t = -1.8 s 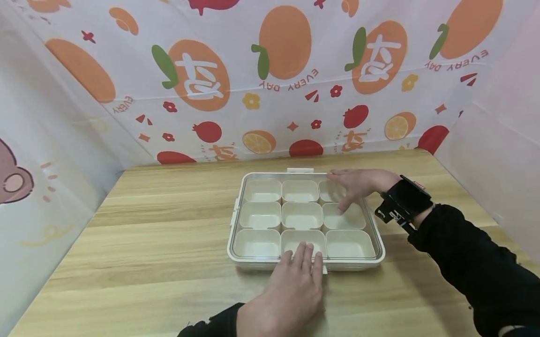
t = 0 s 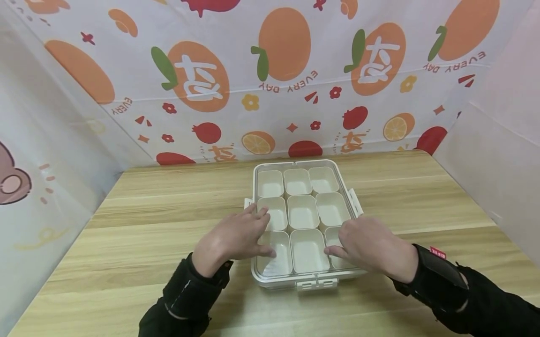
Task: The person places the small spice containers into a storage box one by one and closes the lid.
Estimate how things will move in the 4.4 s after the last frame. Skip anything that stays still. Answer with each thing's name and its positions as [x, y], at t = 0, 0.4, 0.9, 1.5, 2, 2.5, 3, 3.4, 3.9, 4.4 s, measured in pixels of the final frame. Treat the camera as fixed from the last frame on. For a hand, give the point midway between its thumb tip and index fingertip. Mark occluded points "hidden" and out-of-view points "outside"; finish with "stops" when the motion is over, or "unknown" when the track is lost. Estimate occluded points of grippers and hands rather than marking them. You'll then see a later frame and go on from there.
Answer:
left hand: [256, 236] [254, 229] [253, 221] [253, 220] stops
right hand: [328, 251] [330, 226] [327, 210] [331, 210] [331, 214] stops

